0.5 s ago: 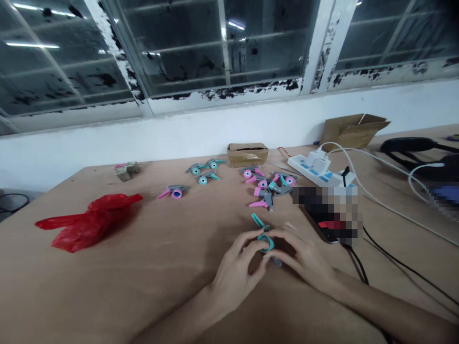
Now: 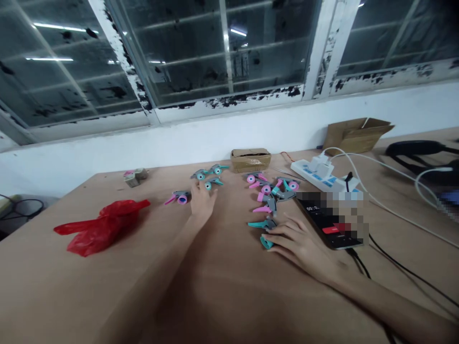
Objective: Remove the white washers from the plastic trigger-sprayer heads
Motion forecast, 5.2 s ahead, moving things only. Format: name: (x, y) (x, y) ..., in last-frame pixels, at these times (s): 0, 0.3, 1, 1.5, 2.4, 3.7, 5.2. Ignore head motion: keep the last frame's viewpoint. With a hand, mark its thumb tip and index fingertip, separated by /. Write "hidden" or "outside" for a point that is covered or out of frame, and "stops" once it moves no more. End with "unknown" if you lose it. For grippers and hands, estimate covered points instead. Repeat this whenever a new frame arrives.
teal and grey trigger-sprayer head: (268, 242) (270, 228) hidden hidden hidden (272, 223) (272, 223)
teal and grey trigger-sprayer head: (211, 183) (209, 182) (257, 244) (264, 245) (269, 245) (269, 249) (265, 236)
small white washer: (209, 185) (217, 197) (250, 241) (257, 242) (261, 242) (261, 250) (258, 236)
left hand: (215, 191)/(208, 182) (212, 186)/(205, 180) (259, 243)/(253, 234) (259, 253)/(253, 242) (258, 255)/(264, 244) (263, 262)/(264, 252) (222, 168)/(214, 166)
right hand: (274, 247)/(265, 237) (276, 234)/(266, 223) (258, 248)/(249, 230) (264, 245)/(255, 238) (264, 247)/(255, 237) (264, 258)/(256, 253) (260, 249)/(257, 240)

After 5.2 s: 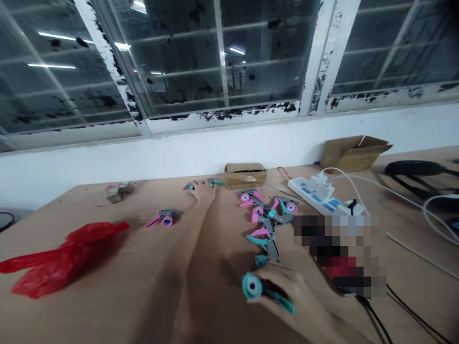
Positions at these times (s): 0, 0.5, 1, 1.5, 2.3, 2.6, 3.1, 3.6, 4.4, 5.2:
teal and grey trigger-sprayer head: (261, 288) (266, 282) (263, 287) (259, 296) (263, 281) (260, 299) (261, 293) (258, 287) (259, 281) (257, 285)
teal and grey trigger-sprayer head: (212, 183) (222, 230) (226, 252) stops
teal and grey trigger-sprayer head: (194, 185) (202, 223) (201, 240) stops
small white washer: (252, 286) (257, 280) (252, 289) hidden hidden (251, 296) (251, 291) (248, 286) (248, 277) (246, 282)
left hand: (216, 184)/(208, 181) (226, 236)/(218, 217) (250, 301)/(248, 280) (257, 315)/(247, 285) (232, 289)/(232, 286) (237, 302)/(240, 301) (241, 300)/(250, 293) (237, 289)/(245, 283) (240, 290)/(250, 278) (235, 277)/(245, 278)
right hand: (255, 300)/(251, 286) (258, 296)/(257, 279) (267, 289)/(249, 273) (264, 294)/(252, 266) (261, 290)/(247, 266) (253, 275)/(252, 288) (256, 274)/(254, 281) (257, 275)/(254, 277) (260, 270)/(257, 269) (257, 273)/(255, 277)

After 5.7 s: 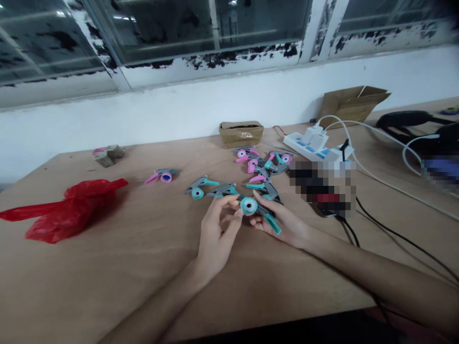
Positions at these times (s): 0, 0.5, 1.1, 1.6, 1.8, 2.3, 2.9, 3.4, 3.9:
teal and grey trigger-sprayer head: (256, 207) (251, 218) (253, 213) stops
left hand: (240, 213)/(241, 203) (246, 222)/(249, 212) (244, 216)/(248, 209) (239, 221)/(248, 211) (240, 221)/(248, 211) (243, 221)/(251, 211) (243, 221)/(252, 211) (245, 218)/(250, 212) (241, 224)/(250, 216)
right hand: (253, 195)/(248, 205) (247, 209)/(243, 207) (251, 204)/(248, 205) (249, 206)/(247, 205) stops

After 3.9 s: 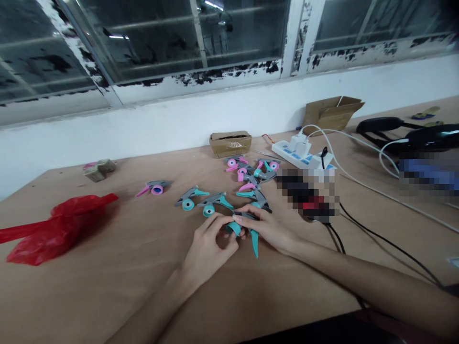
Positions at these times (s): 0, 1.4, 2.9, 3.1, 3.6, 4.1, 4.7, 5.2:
teal and grey trigger-sprayer head: (242, 225) (239, 221) (249, 224) (254, 222) (248, 243) (248, 235) (246, 233) (243, 236)
small white washer: hidden hidden (229, 230) (229, 231) (227, 230) (223, 227) (224, 220) (236, 228)
left hand: (229, 235)/(238, 226) (225, 228)/(228, 233) (225, 227)/(219, 240) (227, 227)/(220, 238) (223, 226)/(218, 233) (226, 229)/(221, 227) (221, 222)/(225, 222) (228, 236)/(241, 230)
right hand: (235, 219)/(234, 218) (238, 216)/(238, 210) (245, 213)/(245, 218) (247, 209)/(247, 220) (237, 248)/(235, 233) (239, 240)/(235, 221) (241, 243)/(231, 227) (236, 244)/(235, 226)

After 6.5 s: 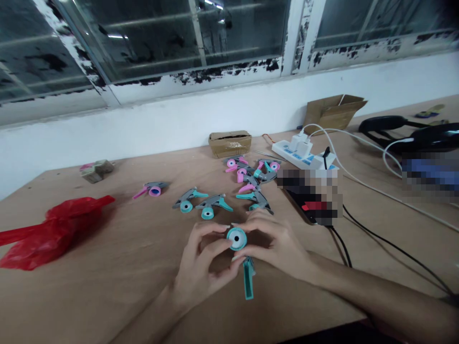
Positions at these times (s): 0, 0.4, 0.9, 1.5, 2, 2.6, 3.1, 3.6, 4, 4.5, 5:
teal and grey trigger-sprayer head: (240, 246) (241, 248) (242, 251) (241, 249) (239, 250) (239, 242) (220, 180) (214, 184) (217, 181) stops
teal and grey trigger-sprayer head: (212, 206) (212, 206) (212, 206) (212, 206) (212, 206) (212, 206) (210, 209) (205, 207) (227, 229) (236, 228) (236, 227)
small white washer: (237, 239) (236, 241) (238, 243) (238, 242) (236, 243) (237, 235) (214, 181) stops
small white washer: (207, 214) (207, 214) (207, 214) (207, 214) (207, 214) (207, 214) (206, 219) (197, 212) (220, 229) (229, 227) (228, 226)
left hand: (234, 254)/(233, 244) (236, 255)/(239, 247) (236, 258)/(241, 252) (236, 256)/(237, 243) (235, 256)/(237, 244) (222, 248)/(225, 229) (213, 219)/(204, 206) (202, 216)/(200, 207) (225, 239)/(215, 230) (229, 240)/(230, 226) (231, 235)/(229, 227)
right hand: (236, 255)/(234, 235) (238, 255)/(233, 237) (239, 255)/(233, 236) (239, 258)/(233, 234) (237, 253)/(231, 236) (237, 247)/(233, 228) (216, 188)/(213, 180) (209, 191)/(205, 184) (224, 220)/(221, 230) (233, 215)/(229, 224) (233, 214)/(233, 223)

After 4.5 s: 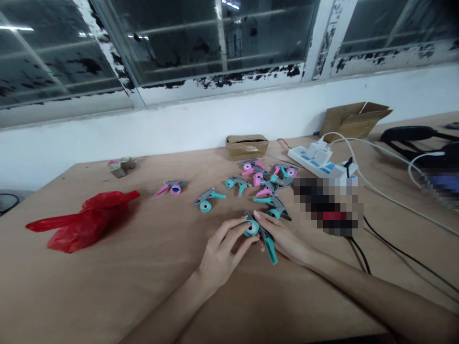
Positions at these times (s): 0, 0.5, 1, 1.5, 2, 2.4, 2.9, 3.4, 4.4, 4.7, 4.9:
teal and grey trigger-sprayer head: (258, 229) (257, 228) (257, 227) (257, 228) (256, 230) (256, 233) (258, 234) (256, 231) (263, 227) (267, 233) (273, 231)
small white washer: (250, 227) (249, 227) (248, 225) (248, 225) (247, 228) (248, 231) (249, 233) (246, 230) (241, 225) stops
left hand: (252, 240)/(254, 227) (254, 236)/(252, 228) (251, 236)/(250, 225) (253, 233)/(252, 225) (253, 237)/(247, 226) (246, 230)/(246, 231) (247, 234)/(248, 233) (241, 229)/(243, 231) (241, 225)/(243, 224) (242, 225)/(244, 225) (239, 223)/(240, 220)
right hand: (255, 216)/(249, 224) (255, 215)/(253, 224) (256, 214)/(253, 220) (257, 215)/(255, 222) (255, 218)/(253, 222) (254, 220)/(251, 224) (254, 220)/(250, 224) (255, 217)/(250, 222) (260, 210)/(256, 217) (261, 214)/(256, 220) (267, 210)/(260, 217)

